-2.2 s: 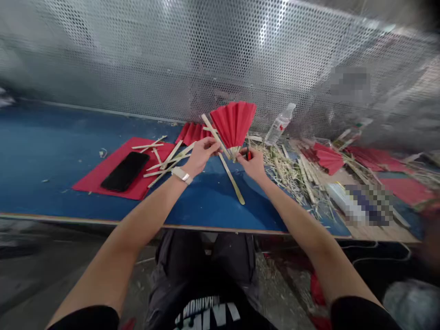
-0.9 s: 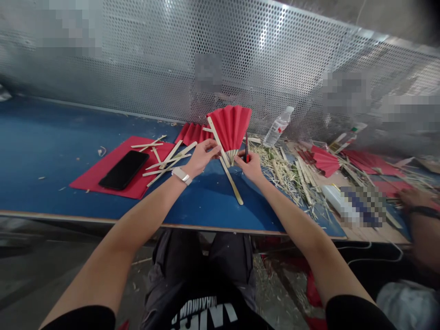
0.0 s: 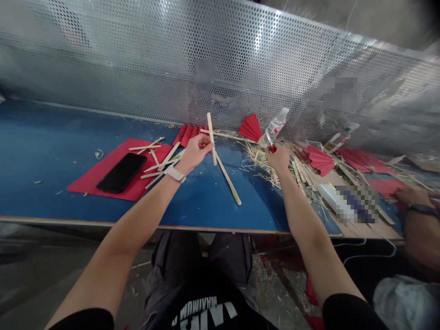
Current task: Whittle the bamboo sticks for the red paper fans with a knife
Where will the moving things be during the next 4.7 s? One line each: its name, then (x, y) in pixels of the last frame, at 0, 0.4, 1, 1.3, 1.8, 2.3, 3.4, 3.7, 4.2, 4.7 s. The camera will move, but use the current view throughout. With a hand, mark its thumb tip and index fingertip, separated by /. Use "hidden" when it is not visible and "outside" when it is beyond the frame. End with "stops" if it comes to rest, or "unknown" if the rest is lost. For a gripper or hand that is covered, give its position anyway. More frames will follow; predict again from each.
short bamboo stick: (212, 138) (176, 169) stops
long bamboo stick: (228, 179) (228, 179) (230, 177) (237, 158) (239, 146) (246, 144) (234, 133) (238, 135) (240, 135) (238, 131)
red-handled knife: (270, 145) (251, 150) (232, 169) (245, 154) (249, 150) (247, 151) (225, 162) (226, 163) (226, 162) (224, 160)
left hand: (215, 145)/(211, 143) (175, 160)/(173, 155) (207, 159)/(210, 162) (213, 159)/(217, 157) (222, 160)/(219, 153) (233, 168)/(228, 169) (225, 156)/(217, 166) (227, 158)/(218, 167) (227, 158)/(215, 167) (225, 154)/(216, 164)
right hand: (268, 148)/(269, 152) (249, 154)/(252, 156) (225, 177)/(233, 178) (232, 160)/(236, 164) (233, 152)/(238, 155) (230, 155)/(237, 157) (224, 163)/(227, 172) (223, 164)/(229, 174) (223, 161)/(230, 173) (222, 157)/(227, 171)

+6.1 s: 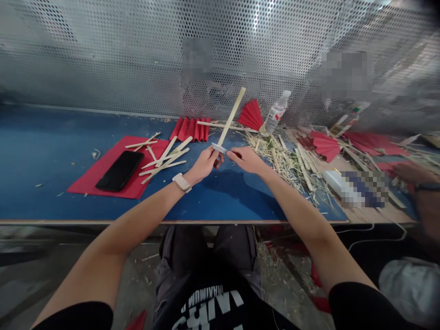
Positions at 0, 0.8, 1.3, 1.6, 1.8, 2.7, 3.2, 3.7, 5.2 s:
long bamboo stick: (230, 122) (230, 120) (233, 128) (229, 129) (228, 131) (214, 150) (214, 149) hidden (218, 155)
red-handled knife: (228, 152) (224, 148) (234, 143) (230, 147) (229, 147) (226, 149) (226, 149) (238, 135) (271, 123)
right hand: (226, 151)/(235, 161) (221, 147)/(228, 160) (231, 142)/(238, 154) (226, 146)/(237, 157) (226, 147)/(237, 157) (224, 147)/(231, 159) (222, 150)/(234, 158) (237, 133)/(244, 147) (268, 117)/(264, 135)

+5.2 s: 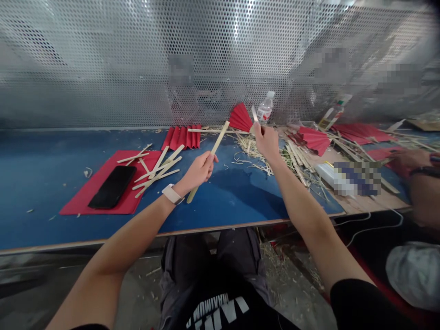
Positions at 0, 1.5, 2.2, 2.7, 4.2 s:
red-handled knife: (258, 124) (230, 140) (223, 147) (229, 138) (218, 154)
right hand: (254, 119)/(253, 136) (226, 141)/(230, 149) (220, 148)/(226, 153) (227, 136)/(232, 145) (216, 155)/(224, 160)

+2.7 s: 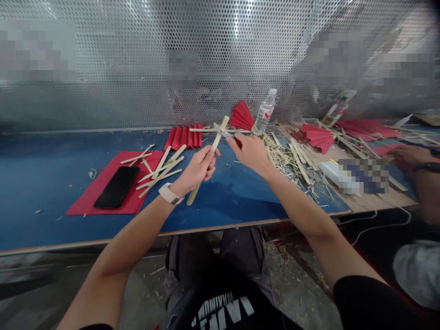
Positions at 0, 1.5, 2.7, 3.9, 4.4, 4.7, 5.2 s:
red-handled knife: (231, 138) (221, 153) (267, 120) (221, 148) (252, 116) (258, 121) (224, 153)
right hand: (229, 135)/(234, 144) (219, 155)/(226, 160) (259, 117)/(257, 132) (219, 148)/(228, 154) (247, 120)/(249, 134) (255, 119)/(257, 135) (221, 154)/(229, 159)

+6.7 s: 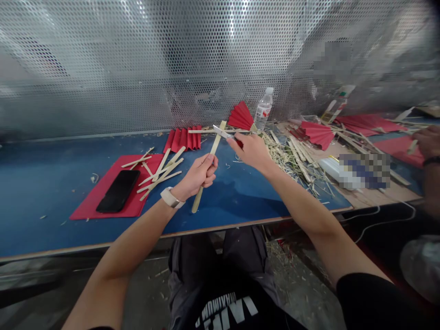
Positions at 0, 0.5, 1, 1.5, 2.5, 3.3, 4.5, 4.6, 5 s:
long bamboo stick: (210, 165) (212, 169) (210, 169) (213, 169) (210, 162) (203, 163) (223, 152) (224, 146) (217, 131)
red-handled knife: (231, 138) (264, 120) (232, 142) (270, 120) (248, 132) hidden (250, 135) (248, 135) (223, 150)
left hand: (215, 152)/(214, 164) (220, 157)/(217, 171) (215, 154)/(212, 167) (220, 157)/(217, 172) (213, 161)/(214, 169) (209, 153)/(210, 165) (216, 166)/(214, 165) (214, 163)/(214, 164) (210, 156)/(213, 164)
right hand: (226, 140)/(234, 149) (258, 115)/(258, 133) (227, 143)/(235, 151) (266, 113)/(268, 130) (230, 135)/(233, 141) unknown

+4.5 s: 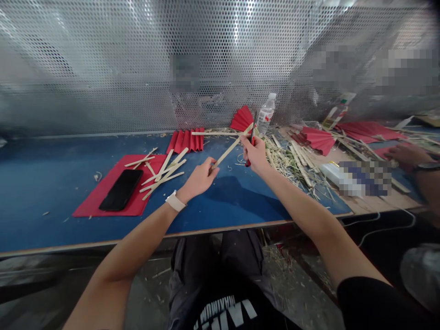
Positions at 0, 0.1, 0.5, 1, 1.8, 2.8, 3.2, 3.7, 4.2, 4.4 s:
long bamboo stick: (225, 154) (227, 149) (221, 134) (218, 130) (226, 129) (263, 151) (233, 132) (226, 129) (227, 128) (222, 123)
red-handled knife: (252, 138) (250, 138) (226, 153) (222, 156) (222, 163) (228, 166) (221, 161) stops
left hand: (219, 168)/(217, 167) (217, 165)/(216, 166) (213, 158)/(216, 166) (213, 156)/(214, 162) (216, 158)/(212, 168) (223, 171)/(219, 172) (216, 158)/(212, 172) (215, 156)/(212, 170) stops
right hand: (239, 133)/(241, 140) (237, 135)/(240, 141) (222, 156)/(229, 161) (220, 160)/(224, 164) (218, 167)/(223, 172) (222, 168)/(230, 172) (214, 160)/(230, 173) (213, 159)/(228, 172) (213, 158)/(226, 173) (213, 158)/(221, 174)

